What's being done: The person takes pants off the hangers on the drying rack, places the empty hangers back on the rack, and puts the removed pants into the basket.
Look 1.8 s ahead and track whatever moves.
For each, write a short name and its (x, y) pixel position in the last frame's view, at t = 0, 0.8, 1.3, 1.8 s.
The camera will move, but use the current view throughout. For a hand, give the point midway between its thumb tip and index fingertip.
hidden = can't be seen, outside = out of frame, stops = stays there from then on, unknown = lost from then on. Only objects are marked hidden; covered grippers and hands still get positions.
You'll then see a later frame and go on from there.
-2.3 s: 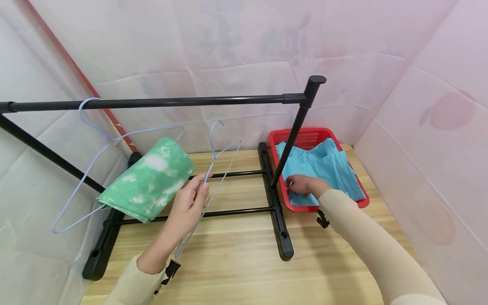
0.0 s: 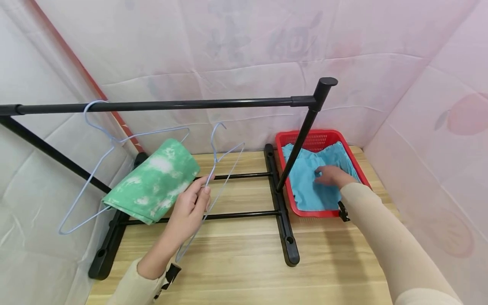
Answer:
right hand: (326, 178) (308, 181) (325, 185) unknown

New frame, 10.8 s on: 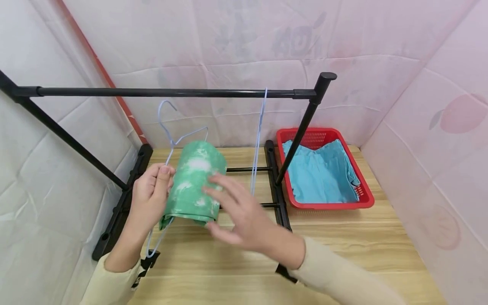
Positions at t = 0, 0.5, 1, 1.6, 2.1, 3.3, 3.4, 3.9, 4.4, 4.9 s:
green tie-dye pants: (195, 184) (196, 180) (198, 178) (200, 178) (200, 178) (197, 171) stops
right hand: (211, 207) (198, 214) (200, 209) (203, 201) (204, 198) (208, 181) (208, 179) (212, 177) (217, 176) (217, 174)

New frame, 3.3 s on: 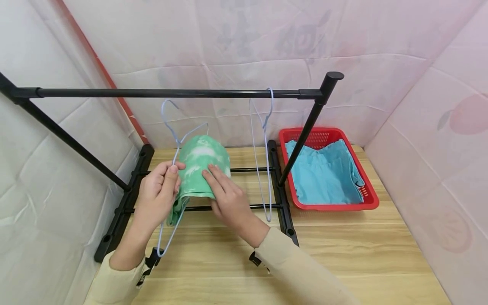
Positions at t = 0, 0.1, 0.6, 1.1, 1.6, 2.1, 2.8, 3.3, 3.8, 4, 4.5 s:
light blue wire hanger: (178, 162) (177, 161) (175, 161) (177, 162) (175, 164) (172, 165) (169, 167) (163, 166) (168, 168) (169, 168) (173, 167)
green tie-dye pants: (201, 173) (201, 172) (201, 172) (204, 171) (203, 170) (203, 171) (206, 170) (211, 171) (216, 178) (222, 182) (245, 197)
left hand: (186, 168) (186, 168) (182, 167) (182, 166) (180, 166) (174, 165) (167, 165) (169, 166) (169, 166) (170, 165) (174, 166)
right hand: (211, 182) (212, 181) (216, 179) (220, 177) (221, 176) (221, 174) (227, 172) (232, 172) (236, 178) (241, 183) (264, 198)

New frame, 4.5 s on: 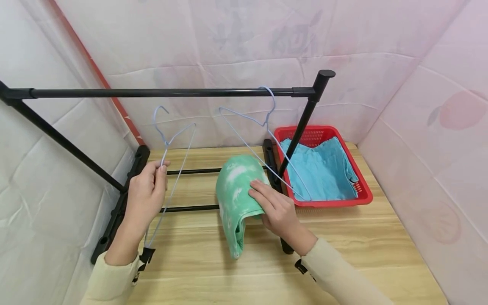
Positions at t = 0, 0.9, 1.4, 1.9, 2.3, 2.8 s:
green tie-dye pants: (241, 195) (267, 208) (267, 210) (274, 207) (282, 202) hidden
right hand: (260, 195) (297, 218) (297, 218) (297, 211) (315, 198) unknown

